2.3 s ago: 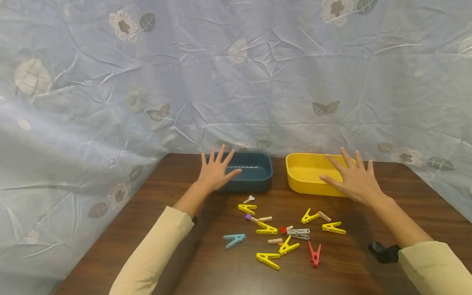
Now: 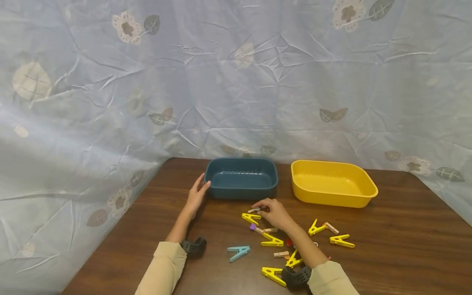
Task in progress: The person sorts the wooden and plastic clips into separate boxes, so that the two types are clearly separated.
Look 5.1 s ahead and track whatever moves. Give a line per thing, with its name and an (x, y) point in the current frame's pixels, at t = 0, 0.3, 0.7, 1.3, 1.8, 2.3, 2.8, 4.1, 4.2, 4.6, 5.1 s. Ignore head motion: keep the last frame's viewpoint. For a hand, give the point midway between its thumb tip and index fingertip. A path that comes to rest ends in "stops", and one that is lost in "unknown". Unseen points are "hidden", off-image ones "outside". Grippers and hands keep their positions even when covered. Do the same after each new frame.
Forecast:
wooden clip with white decoration: (254, 211) (256, 211) (260, 210) (265, 209) (269, 204) (271, 197) (270, 187) (263, 179) stops
right hand: (255, 210) (255, 209) (260, 211) (265, 209) (269, 204) (270, 197) (271, 186) (264, 180) stops

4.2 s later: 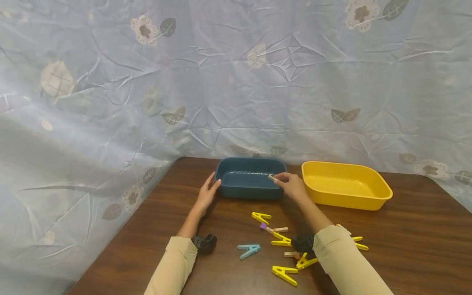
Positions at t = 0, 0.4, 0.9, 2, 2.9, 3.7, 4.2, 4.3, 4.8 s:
right hand: (274, 179) (274, 179) (274, 179) (274, 178) (277, 213) (281, 229) (281, 227) stops

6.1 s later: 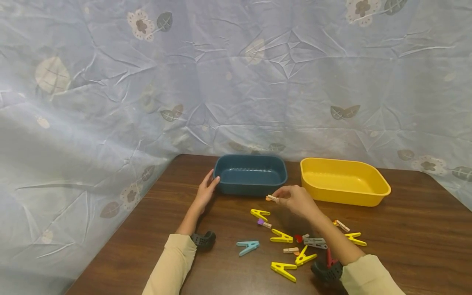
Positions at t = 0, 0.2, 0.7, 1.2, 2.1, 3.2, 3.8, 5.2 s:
wooden clip with orange decoration: (273, 198) (272, 194) (273, 181) (273, 172) (271, 174) (271, 174) hidden hidden
right hand: (273, 199) (273, 195) (274, 182) (272, 173) (272, 175) (272, 175) (272, 175) (263, 220)

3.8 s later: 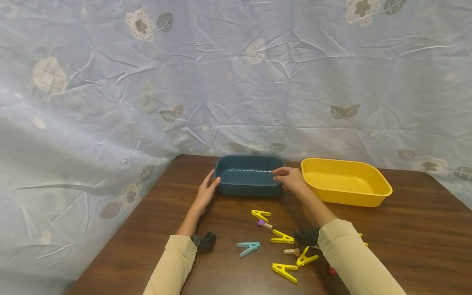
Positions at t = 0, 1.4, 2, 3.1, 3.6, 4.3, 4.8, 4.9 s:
wooden clip with purple decoration: (265, 225) (265, 224) (265, 224) (265, 221) (265, 216) (267, 205) (267, 201) (267, 200)
right hand: (273, 175) (264, 221) (265, 225) (265, 221) (266, 216) (268, 206) (267, 201) (267, 200)

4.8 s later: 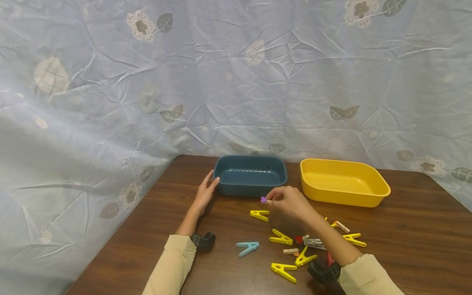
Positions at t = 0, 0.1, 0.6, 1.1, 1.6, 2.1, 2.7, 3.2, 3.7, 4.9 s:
wooden clip with purple decoration: (266, 201) (266, 200) (265, 196) (265, 191) (266, 187) (267, 182) (268, 176) (267, 178) stops
right hand: (266, 201) (266, 201) (266, 196) (266, 191) (266, 187) (266, 182) stops

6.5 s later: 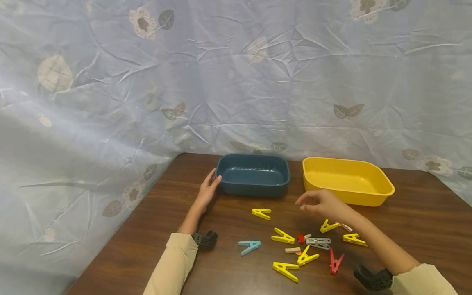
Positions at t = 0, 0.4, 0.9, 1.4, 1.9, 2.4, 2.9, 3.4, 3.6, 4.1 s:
wooden clip with red decoration: (304, 238) (304, 238) (303, 239) (300, 237) (301, 234) (300, 229) (297, 224) (288, 218) (286, 214) (282, 201)
right hand: (297, 206) (305, 227) (304, 234) (303, 235) (302, 233) (300, 229) (296, 224) (289, 217) (287, 214) (283, 202)

